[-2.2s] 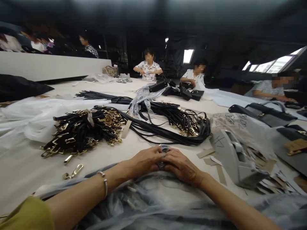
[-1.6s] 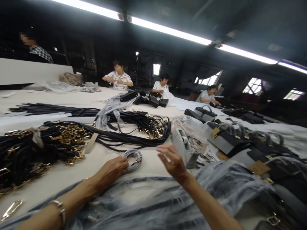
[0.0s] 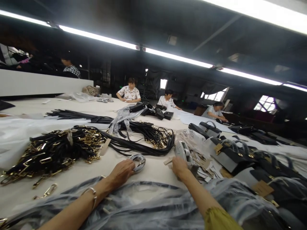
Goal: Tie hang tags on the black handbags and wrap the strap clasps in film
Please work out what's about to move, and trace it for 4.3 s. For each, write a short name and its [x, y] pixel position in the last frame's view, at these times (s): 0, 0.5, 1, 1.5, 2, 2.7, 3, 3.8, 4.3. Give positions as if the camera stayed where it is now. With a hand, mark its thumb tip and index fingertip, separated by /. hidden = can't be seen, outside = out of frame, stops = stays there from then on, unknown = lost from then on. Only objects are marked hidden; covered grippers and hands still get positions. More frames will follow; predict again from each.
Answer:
coiled gray strap in film: [138, 162] [137, 158] [157, 205] outside outside outside outside outside outside
brown cardboard strip: hidden [181, 156] outside outside outside outside hidden outside outside
left hand: [132, 170]/[132, 171] [132, 166]/[134, 166] outside outside outside unknown
right hand: [170, 163]/[173, 161] [183, 151]/[183, 154] outside outside outside outside outside outside unknown

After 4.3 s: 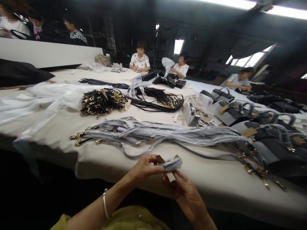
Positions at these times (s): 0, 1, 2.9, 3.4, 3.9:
coiled gray strap in film: [172, 164] [170, 163] hidden hidden [161, 133]
left hand: [166, 171]/[167, 168] [158, 169]/[161, 169] unknown
right hand: [174, 172]/[168, 168] [164, 169]/[164, 168] [196, 112]/[195, 114] [198, 110]/[197, 112] [195, 119]/[194, 121]

